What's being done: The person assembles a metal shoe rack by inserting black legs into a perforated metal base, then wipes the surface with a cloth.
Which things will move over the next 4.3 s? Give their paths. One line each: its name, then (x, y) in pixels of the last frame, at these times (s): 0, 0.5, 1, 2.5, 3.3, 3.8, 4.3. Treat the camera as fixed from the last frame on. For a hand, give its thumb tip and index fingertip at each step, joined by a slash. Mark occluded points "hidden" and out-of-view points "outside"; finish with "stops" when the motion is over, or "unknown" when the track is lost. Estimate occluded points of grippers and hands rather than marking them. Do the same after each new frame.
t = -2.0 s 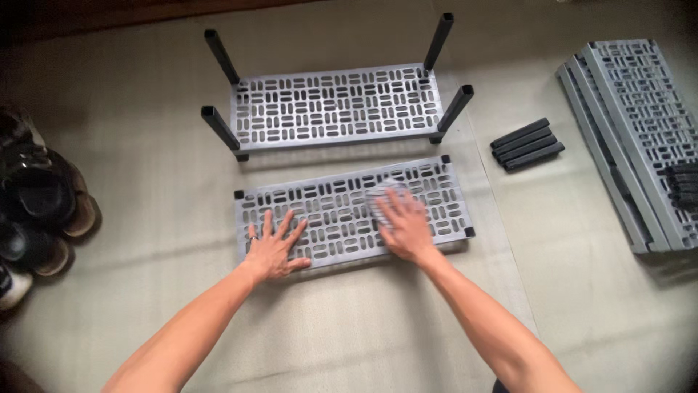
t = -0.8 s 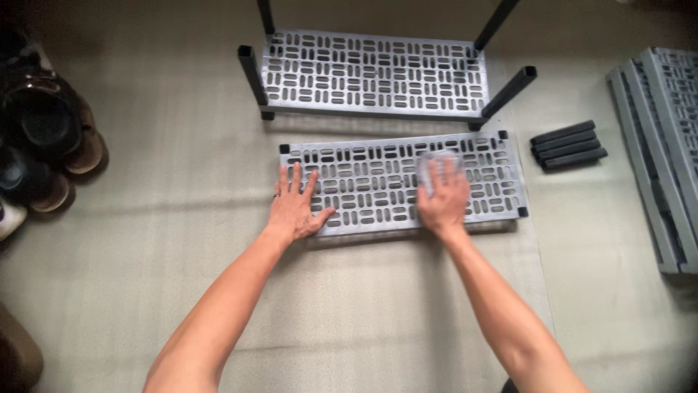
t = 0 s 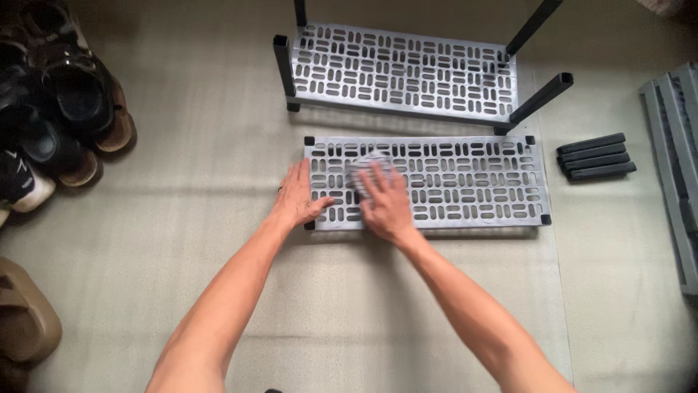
gray perforated shelf panel without legs: (425, 182) (430, 180) (428, 172) stops
gray checked cloth: (371, 174) (425, 145) (336, 174) (358, 153) (368, 167) (328, 199) (445, 174)
left hand: (333, 202)/(304, 157) (317, 193)/(307, 157) (314, 187)/(299, 173) (306, 185)/(307, 181) (303, 188)/(308, 185) (299, 179)/(303, 183) (304, 185)/(294, 164)
right hand: (363, 200)/(362, 170) (403, 157)/(419, 131) (338, 200)/(331, 170) (344, 170)/(348, 142) (356, 186)/(358, 156) (324, 233)/(315, 202) (422, 187)/(436, 160)

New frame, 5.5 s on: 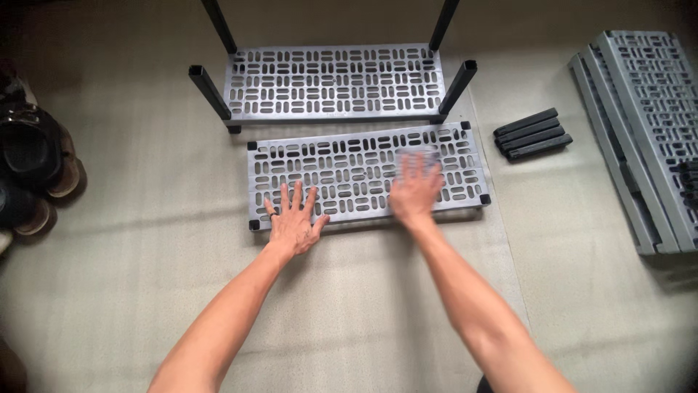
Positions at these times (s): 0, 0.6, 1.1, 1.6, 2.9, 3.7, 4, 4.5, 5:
gray perforated shelf panel without legs: (366, 176) (359, 176) (358, 172) (330, 173) (333, 171) (335, 170) (341, 173) stops
gray checked cloth: (417, 165) (393, 192) (430, 161) (382, 185) (442, 127) (433, 134) (412, 149) (374, 189) (393, 144)
left hand: (326, 217)/(313, 187) (316, 215)/(306, 183) (344, 205)/(325, 176) (313, 208)/(299, 179) (341, 200)/(325, 171) (342, 198)/(328, 172) (329, 200)/(325, 173) (307, 198)/(283, 173) (299, 200)/(270, 177)
right hand: (395, 177)/(407, 149) (380, 214)/(382, 186) (407, 170)/(420, 144) (373, 210)/(371, 183) (423, 144)/(433, 119) (417, 153)/(422, 124) (400, 174)/(400, 144) (375, 215)/(365, 191) (381, 164)/(384, 139)

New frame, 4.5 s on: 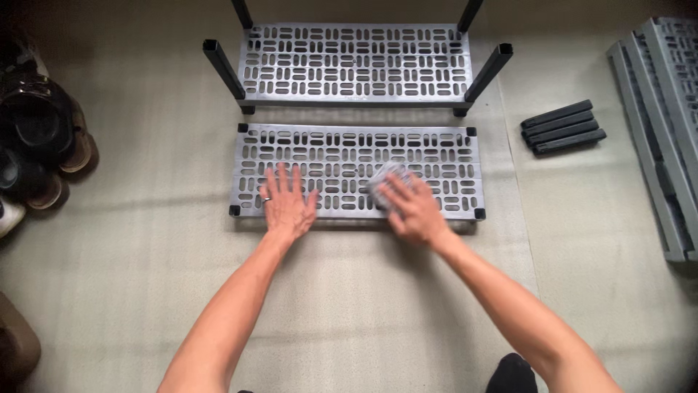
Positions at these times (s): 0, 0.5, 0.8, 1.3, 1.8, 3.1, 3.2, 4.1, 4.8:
gray perforated shelf panel without legs: (358, 171) (356, 169) (355, 170) (360, 166) (362, 166) (374, 161) (376, 160) (381, 159) (384, 160)
gray checked cloth: (389, 183) (411, 136) (338, 187) (404, 129) (342, 159) (297, 190) (302, 189) (288, 178) (359, 113)
left hand: (318, 189)/(294, 162) (310, 191)/(280, 165) (300, 188)/(279, 162) (302, 186)/(272, 162) (283, 192)/(272, 165) (269, 195)/(255, 169) (269, 195)/(255, 169) (259, 194)/(253, 171) (257, 195)/(259, 173)
right hand: (388, 210)/(380, 185) (398, 157)/(402, 130) (341, 218)/(327, 194) (394, 154)/(393, 125) (341, 190)/(331, 164) (313, 219)/(291, 195) (317, 215)/(295, 191) (298, 204)/(275, 182) (347, 136)/(348, 107)

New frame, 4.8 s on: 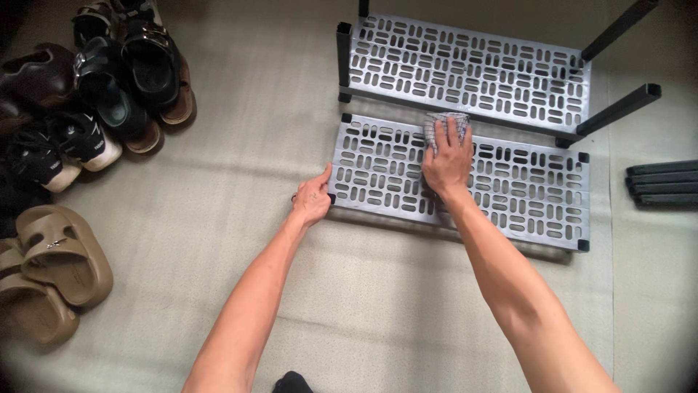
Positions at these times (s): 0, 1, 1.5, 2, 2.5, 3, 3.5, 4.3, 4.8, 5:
gray perforated shelf panel without legs: (459, 182) (463, 186) (463, 217) (514, 216) (529, 211) (530, 204) (528, 208) (528, 201) (519, 210) (524, 208)
gray checked cloth: (447, 130) (355, 121) (358, 166) (453, 144) (469, 160) (479, 157) (469, 164) (427, 159) (569, 181) (565, 180)
left hand: (324, 188)/(330, 166) (334, 195)/(331, 190) (342, 187)/(341, 178) (387, 171)/(382, 140) (396, 170)/(396, 143) (389, 171)/(397, 136) (389, 172)/(399, 142) (390, 175)/(396, 147) (385, 176)/(384, 145) (421, 194)/(432, 139)
right hand: (428, 150)/(437, 122) (351, 147)/(347, 118) (360, 187)/(353, 162) (441, 170)/(448, 139) (451, 186)/(464, 152) (453, 179)/(470, 147) (452, 193)/(458, 162) (408, 189)/(414, 159) (542, 197)/(557, 173) (535, 199)/(554, 173)

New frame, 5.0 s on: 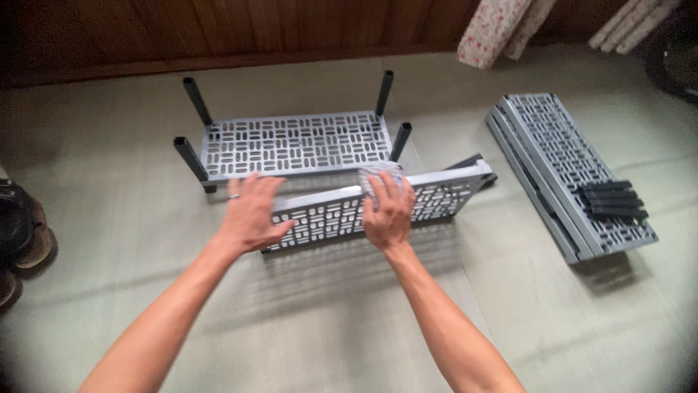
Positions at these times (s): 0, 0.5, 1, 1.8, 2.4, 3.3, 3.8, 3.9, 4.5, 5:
gray perforated shelf panel without legs: (365, 209) (363, 207) (359, 207) (325, 203) (306, 207) (300, 198) (294, 199) (292, 200) (288, 199) (282, 199)
gray checked cloth: (381, 179) (402, 173) (424, 169) (435, 163) (433, 159) (396, 196) (406, 174) (407, 163) (396, 204) (407, 159)
left hand: (288, 224)/(280, 179) (338, 203)/(329, 195) (359, 200)/(347, 189) (343, 195)/(335, 186) (346, 190)/(339, 184) (402, 164)/(392, 167) (398, 163)/(391, 171) stops
right hand: (368, 199)/(372, 177) (392, 194)/(394, 169) (408, 190)/(415, 166) (418, 184)/(424, 161) (424, 180)/(428, 158) (400, 197)/(395, 186) (414, 177)/(405, 164) (416, 171)/(410, 155) (402, 193)/(394, 188) (415, 167)/(409, 154)

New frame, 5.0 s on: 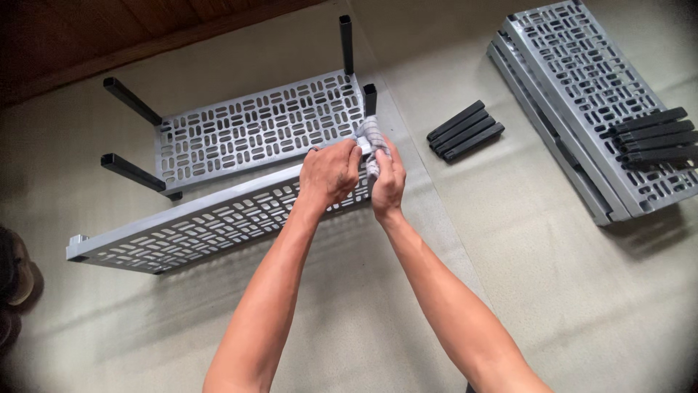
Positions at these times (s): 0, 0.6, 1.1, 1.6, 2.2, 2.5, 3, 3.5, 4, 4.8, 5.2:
gray perforated shelf panel without legs: (231, 218) (237, 221) (240, 222) (247, 224) (252, 223) (262, 220) (275, 225) (320, 210) (356, 209) (365, 208) (360, 205)
gray checked cloth: (373, 143) (379, 158) (347, 146) (234, 192) (202, 219) (150, 232) (138, 239) (165, 219) (227, 197) (240, 202) (240, 199)
left hand: (358, 149)/(353, 158) (346, 173)/(332, 158) (214, 222)/(195, 202) (203, 223)/(190, 203) (187, 231)/(173, 207) (122, 239)/(116, 220) (162, 240)/(119, 239) (172, 220)/(175, 210) (228, 200)/(241, 199) (239, 204)/(252, 200) (238, 196)/(253, 194)
right hand: (383, 151)/(375, 135) (388, 164)/(379, 153) (335, 174)/(332, 146) (246, 215)/(227, 188) (230, 209)/(218, 186) (214, 217)/(216, 202) (179, 250)/(176, 235) (225, 224)/(229, 202) (224, 187)/(231, 182) (236, 180)/(258, 187) (227, 179)/(250, 186)

